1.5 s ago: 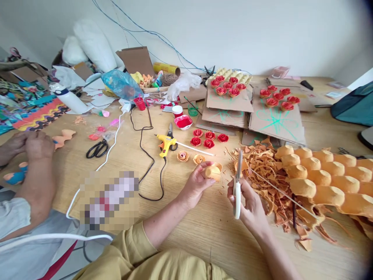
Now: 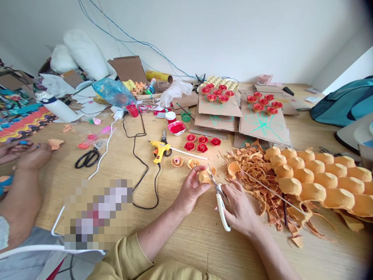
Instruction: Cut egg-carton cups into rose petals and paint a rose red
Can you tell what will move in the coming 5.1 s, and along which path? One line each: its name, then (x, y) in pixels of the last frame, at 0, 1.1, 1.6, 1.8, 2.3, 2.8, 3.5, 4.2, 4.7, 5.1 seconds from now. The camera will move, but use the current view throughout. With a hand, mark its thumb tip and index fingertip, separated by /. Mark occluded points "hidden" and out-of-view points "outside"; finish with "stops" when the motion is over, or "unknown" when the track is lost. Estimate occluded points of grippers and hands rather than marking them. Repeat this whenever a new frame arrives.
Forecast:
white-handled scissors: (219, 194) (220, 195) (219, 195) (218, 195) (225, 189) (234, 183) (226, 197) (223, 194) (221, 191) (220, 192)
orange egg-carton cup: (205, 177) (205, 177) (204, 175) (204, 174) (206, 176) (214, 193) (211, 189) (206, 177) (201, 179) (201, 181)
left hand: (212, 185)/(206, 170) (212, 186)/(206, 169) (210, 184)/(203, 166) (208, 182)/(202, 165) (209, 184)/(204, 167) (216, 189)/(212, 185) (208, 188)/(215, 177) (208, 181)/(206, 181) (207, 180)/(206, 179) (212, 184)/(211, 184)
right hand: (215, 204)/(221, 203) (216, 206)/(222, 205) (216, 206)/(225, 208) (216, 205)/(225, 208) (220, 196)/(225, 201) (218, 198)/(223, 191) (233, 198)/(223, 213) (221, 199)/(229, 206) (222, 199)/(226, 199) (220, 201)/(224, 197)

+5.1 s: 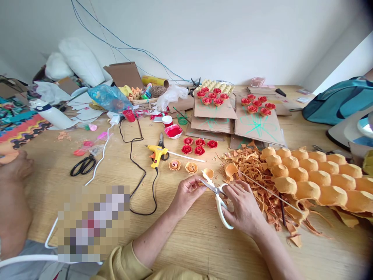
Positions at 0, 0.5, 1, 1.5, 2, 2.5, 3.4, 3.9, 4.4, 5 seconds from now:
white-handled scissors: (219, 194) (219, 196) (219, 200) (218, 200) (223, 195) (225, 190) (234, 185) (233, 185) (222, 191) (214, 194)
orange egg-carton cup: (198, 184) (197, 186) (195, 186) (193, 187) (203, 188) (211, 198) (210, 191) (211, 187) (201, 178) (198, 176)
left hand: (209, 187)/(208, 186) (211, 190)/(211, 188) (210, 191)/(211, 191) (206, 192)/(208, 191) (203, 189)/(206, 187) (213, 207)/(215, 197) (218, 204)/(215, 183) (216, 197)/(210, 179) (205, 184)/(199, 171) (202, 182)/(196, 169)
right hand: (219, 204)/(222, 199) (218, 205)/(222, 202) (217, 210)/(227, 211) (217, 212)/(228, 211) (221, 200)/(230, 207) (215, 204)/(218, 199) (219, 197)/(223, 191) (217, 195)/(222, 191) (215, 197)/(217, 200) (211, 203)/(217, 207)

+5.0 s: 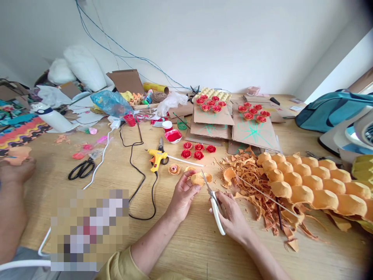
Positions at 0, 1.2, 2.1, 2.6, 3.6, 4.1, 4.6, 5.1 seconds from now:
white-handled scissors: (213, 198) (213, 200) (214, 202) (214, 202) (233, 188) (225, 194) (223, 197) (219, 198)
orange egg-carton cup: (198, 180) (201, 184) (200, 185) (200, 182) (212, 193) (206, 196) (207, 198) (203, 185)
left hand: (202, 186)/(196, 173) (208, 192)/(200, 178) (207, 193)/(201, 179) (203, 189)/(197, 176) (217, 207)/(213, 187) (208, 198)/(210, 182) (208, 199)/(215, 184) (203, 187)/(201, 186)
right hand: (210, 207)/(216, 211) (211, 211)/(214, 207) (212, 212)/(217, 213) (212, 212)/(219, 214) (218, 201)/(222, 191) (222, 199)/(220, 205) (228, 199)/(218, 212) (215, 206)/(220, 212)

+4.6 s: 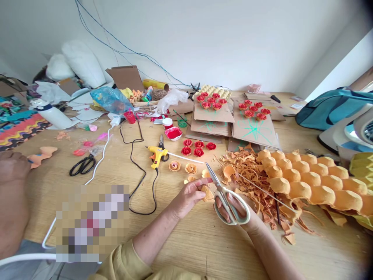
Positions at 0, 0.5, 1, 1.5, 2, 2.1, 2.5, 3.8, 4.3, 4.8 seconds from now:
white-handled scissors: (223, 192) (218, 193) (213, 193) (214, 194) (215, 195) (215, 195) (215, 198) (215, 200) (230, 186) (231, 184)
orange egg-carton cup: (207, 193) (203, 181) (198, 179) (201, 181) (204, 185) (204, 185) (204, 186) (198, 186) (207, 198) (211, 196)
left hand: (207, 194)/(215, 180) (203, 182)/(201, 182) (198, 179)/(197, 175) (202, 182)/(203, 178) (206, 186)/(208, 185) (206, 186)/(208, 185) (206, 187)/(208, 186) (201, 188)/(205, 186) (212, 203)/(212, 193) (217, 204)/(217, 188)
right hand: (227, 194)/(218, 207) (215, 201)/(220, 207) (215, 200)/(220, 205) (215, 202)/(218, 202) (215, 203)/(218, 202) (215, 204)/(218, 203) (215, 206)/(219, 208) (214, 205)/(224, 212) (219, 199)/(220, 193) (218, 199)/(222, 192)

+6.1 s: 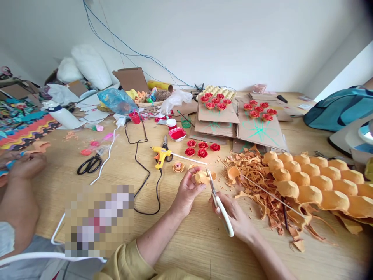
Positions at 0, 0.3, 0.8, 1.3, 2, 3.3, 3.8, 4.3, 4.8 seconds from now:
white-handled scissors: (216, 198) (215, 197) (216, 199) (217, 199) (217, 199) (233, 191) (226, 192) (227, 192) (221, 196)
orange egg-carton cup: (201, 178) (202, 180) (204, 182) (204, 182) (203, 178) (214, 196) (208, 192) (210, 193) (205, 181)
left hand: (207, 185)/(201, 170) (209, 186)/(201, 172) (212, 190)/(204, 175) (211, 190)/(204, 174) (207, 185)/(200, 171) (215, 193)/(216, 182) (212, 192)/(213, 177) (213, 192)/(216, 181) (205, 182)/(204, 178)
right hand: (214, 208)/(215, 212) (213, 208)/(214, 211) (213, 209)/(215, 212) (214, 208)/(216, 213) (214, 208)/(218, 215) (218, 203)/(221, 195) (225, 200)/(222, 206) (231, 194)/(221, 204) (218, 203)/(225, 210)

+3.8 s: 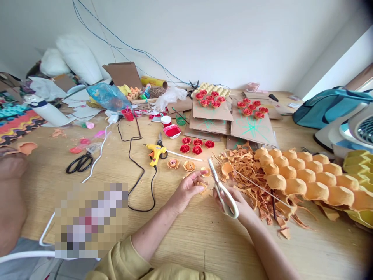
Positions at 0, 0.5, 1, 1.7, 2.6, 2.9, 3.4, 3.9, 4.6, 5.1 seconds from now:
white-handled scissors: (220, 187) (220, 186) (215, 191) (211, 190) (212, 192) (212, 193) (212, 194) (212, 194) (222, 184) (229, 179)
orange egg-carton cup: (202, 187) (205, 188) (199, 176) (192, 176) (193, 179) (193, 179) (191, 180) (190, 180) (202, 193) (210, 190)
left hand: (206, 187)/(207, 172) (207, 187)/(210, 176) (200, 177)/(198, 174) (202, 178)/(198, 172) (205, 183)/(201, 173) (205, 184)/(200, 173) (203, 183)/(198, 170) (200, 183)/(197, 168) (214, 201)/(210, 175) (214, 201)/(213, 176)
right hand: (218, 193)/(216, 200) (224, 188)/(215, 198) (212, 197)/(219, 204) (212, 199)/(217, 200) (211, 202)/(217, 201) (211, 203)/(217, 203) (211, 203)/(218, 205) (212, 202)/(219, 208) (213, 196)/(215, 191) (215, 193)/(219, 185)

